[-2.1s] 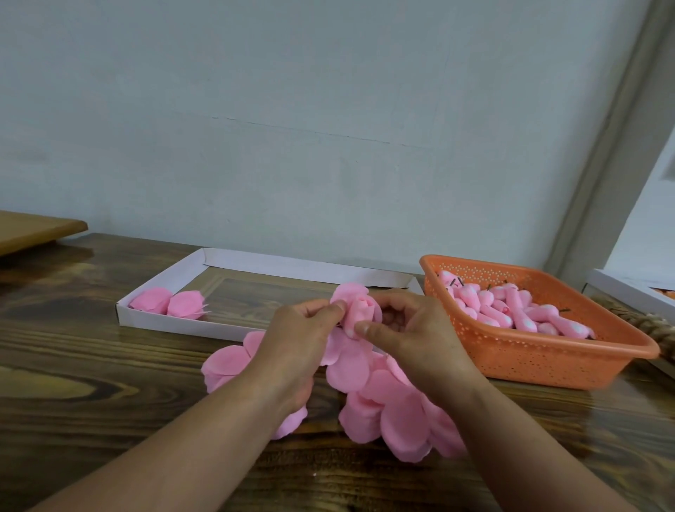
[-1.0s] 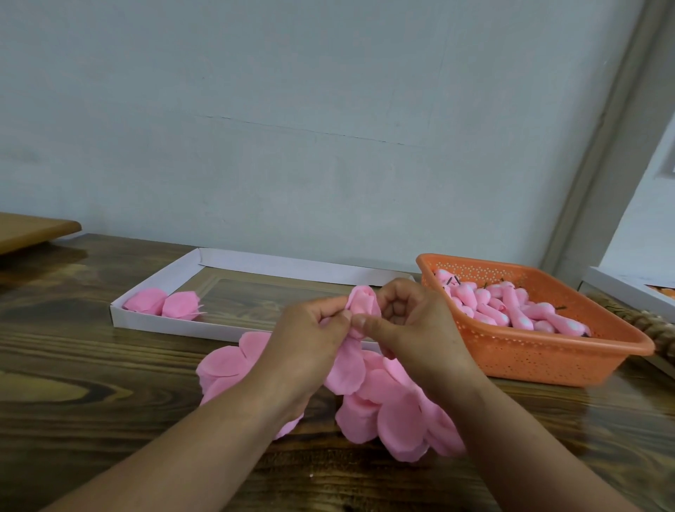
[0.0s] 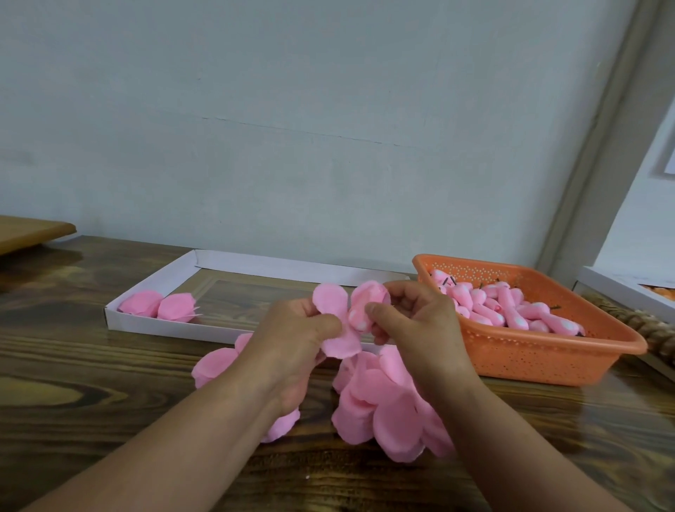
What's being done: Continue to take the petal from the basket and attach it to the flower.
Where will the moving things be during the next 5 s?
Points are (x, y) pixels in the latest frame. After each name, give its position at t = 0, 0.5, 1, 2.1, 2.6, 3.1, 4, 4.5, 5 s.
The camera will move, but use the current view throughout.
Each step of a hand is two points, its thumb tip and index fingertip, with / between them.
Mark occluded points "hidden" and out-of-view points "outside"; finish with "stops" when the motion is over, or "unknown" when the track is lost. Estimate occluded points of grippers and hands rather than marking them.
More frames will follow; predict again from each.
pink rose bud with wrapped petals: (364, 307) (351, 320) (354, 332) (357, 328) (354, 332) (357, 324) (361, 311) (347, 318) (340, 323)
left hand: (342, 333)/(355, 316) (320, 300)/(321, 309) (340, 297)/(360, 328) (349, 316)/(363, 322) (346, 319)/(355, 326) (342, 302)/(354, 316) (342, 310)/(358, 330) (336, 305)/(349, 326) (335, 306)/(345, 326)
right hand: (365, 309)/(364, 301) (353, 327)/(353, 315) (355, 337)/(354, 325) (350, 322)/(355, 314) (335, 323)/(345, 312) (365, 306)/(360, 305) (379, 300)/(364, 297) (363, 306)/(353, 307) (354, 313)/(337, 317)

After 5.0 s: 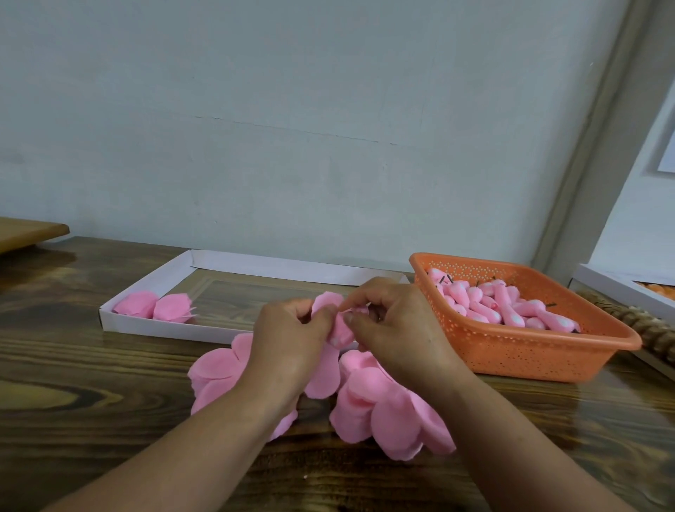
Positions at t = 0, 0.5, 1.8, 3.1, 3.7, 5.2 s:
pink rose bud with wrapped petals: (337, 322) (350, 328) (356, 334) (366, 328) (365, 327) (357, 311)
left hand: (332, 305)/(342, 325) (348, 297)/(364, 338) (361, 324)/(371, 325) (369, 334)/(374, 322) (361, 325)/(365, 317) (348, 308)/(362, 306)
right hand: (351, 312)/(334, 316) (355, 317)/(346, 323) (358, 321)/(353, 321) (370, 317)/(368, 317) (367, 314)/(363, 315) (376, 309)/(363, 292)

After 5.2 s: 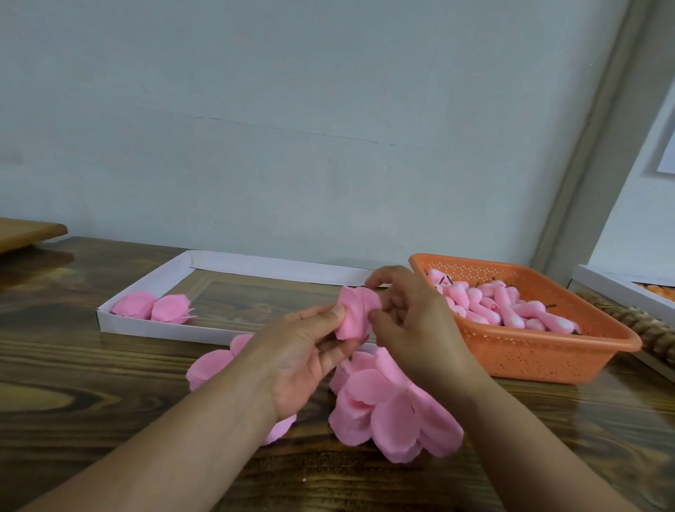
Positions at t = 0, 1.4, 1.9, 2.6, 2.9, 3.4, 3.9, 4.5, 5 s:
pink rose bud with wrapped petals: (356, 312) (352, 309) (353, 312) (349, 306) (338, 300) (334, 299) (314, 305) (309, 298) (322, 293)
left hand: (347, 310)/(361, 308) (350, 309)/(364, 301) (352, 314)/(359, 303) (351, 310)/(359, 298) (344, 303)/(347, 295) (346, 300)/(362, 306) (354, 293)/(386, 301) (343, 276)/(368, 290) (360, 288)/(387, 298)
right hand: (375, 311)/(363, 294) (356, 303)/(362, 311) (366, 303)/(366, 288) (355, 308)/(366, 285) (326, 312)/(340, 293) (329, 310)/(353, 284) (312, 335)/(339, 294) (324, 330)/(329, 326) (318, 329)/(323, 326)

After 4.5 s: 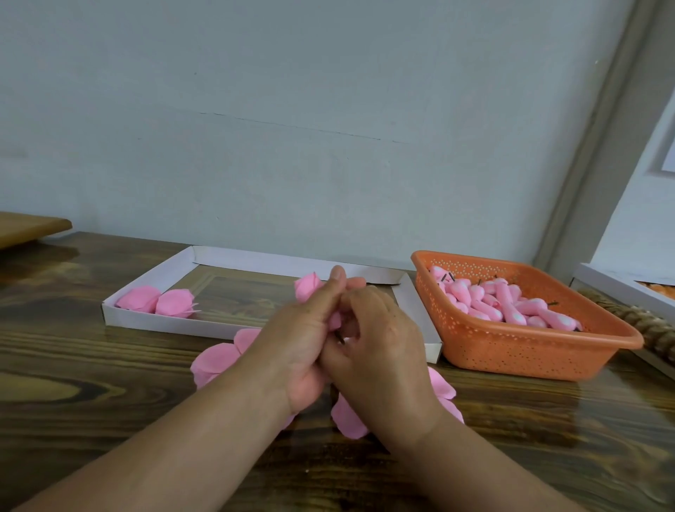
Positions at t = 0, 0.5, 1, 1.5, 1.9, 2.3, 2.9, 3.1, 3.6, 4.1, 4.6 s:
pink rose bud with wrapped petals: (313, 292) (326, 287) (307, 289) (279, 289) (257, 274) (257, 267) (260, 258) (259, 259) (256, 253) (254, 253) (253, 244)
left hand: (347, 271)/(372, 285) (364, 282)/(390, 293) (350, 281)/(339, 319) (313, 275)/(300, 310) (291, 257)/(286, 293) (289, 251)/(278, 285) (291, 242)/(281, 276) (293, 244)/(281, 277) (290, 237)/(279, 270) (288, 237)/(276, 271) (288, 228)/(277, 262)
right hand: (327, 324)/(333, 320) (322, 322)/(327, 319) (310, 325)/(320, 332) (294, 334)/(291, 335) (307, 340)/(293, 346) (266, 365)/(278, 375) (286, 344)/(287, 344) (298, 346)/(296, 343) (269, 346)/(262, 330) (266, 342)/(267, 345) (264, 327)/(270, 324)

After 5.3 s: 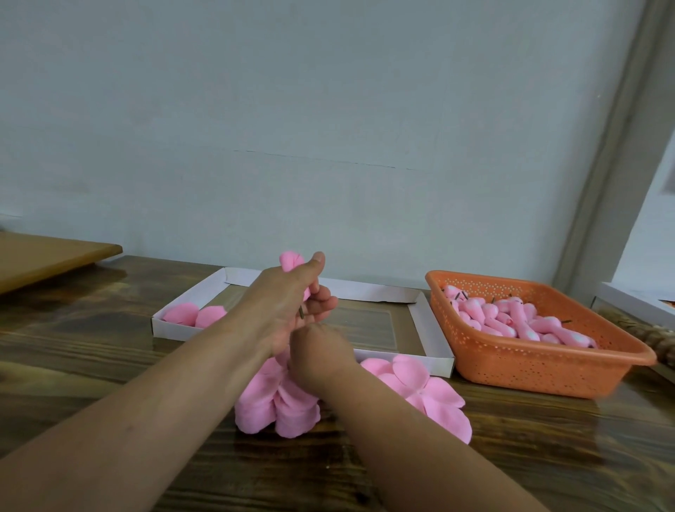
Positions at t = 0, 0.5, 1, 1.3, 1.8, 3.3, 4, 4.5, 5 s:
pink rose bud with wrapped petals: (293, 265) (286, 267) (276, 263) (267, 258) (263, 258) (329, 288) (345, 291) (353, 293) (355, 302)
pink five-lobed petal layer: (277, 375) (278, 372) (291, 365) (306, 358) (315, 340) (375, 312) (381, 327) (382, 340) (379, 344)
left hand: (321, 252)/(311, 283) (314, 251)/(305, 281) (304, 247)/(296, 276) (296, 240)/(287, 271) (290, 240)/(284, 272) (354, 271)/(366, 287) (362, 286)/(363, 319) (361, 304)/(369, 316) (359, 306)/(365, 322)
right hand: (290, 345)/(293, 352) (293, 335)/(295, 339) (309, 323)/(302, 327) (319, 316)/(301, 317) (315, 299)/(309, 297) (377, 275)/(374, 258) (356, 282)/(362, 285) (349, 303)/(349, 298) (354, 301)/(341, 306)

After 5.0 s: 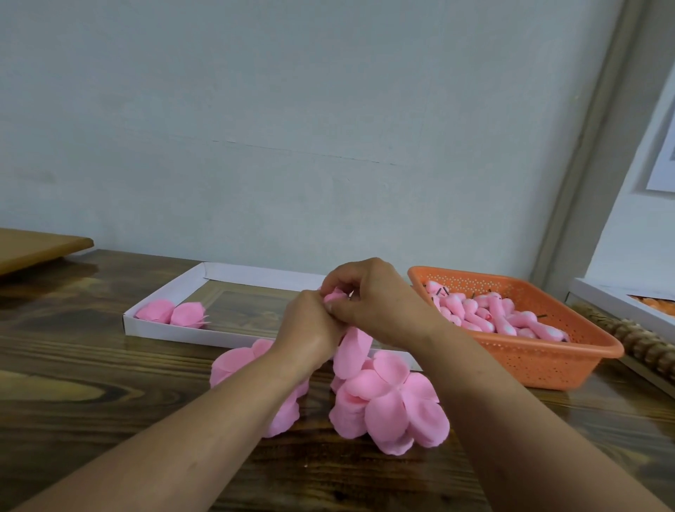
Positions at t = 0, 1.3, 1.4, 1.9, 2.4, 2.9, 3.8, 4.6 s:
pink rose bud with wrapped petals: (335, 299) (364, 301) (368, 291) (365, 289) (354, 303) (348, 313) (351, 319) (353, 318)
pink five-lobed petal layer: (352, 344) (328, 310) (334, 313) (333, 314) (336, 316) (332, 326) (339, 332) (335, 326)
left hand: (340, 302)/(346, 318) (323, 291)/(338, 296) (316, 290)/(330, 293) (307, 292)/(321, 300) (314, 298)/(328, 301) (338, 310)/(339, 314) (349, 309)/(343, 308) (330, 307)/(331, 312)
right hand: (334, 298)/(321, 302) (378, 284)/(373, 291) (386, 279)/(379, 285) (381, 276)/(375, 283) (369, 285)/(363, 295) (359, 299)/(355, 311) (360, 307)/(357, 312) (361, 309)/(360, 309)

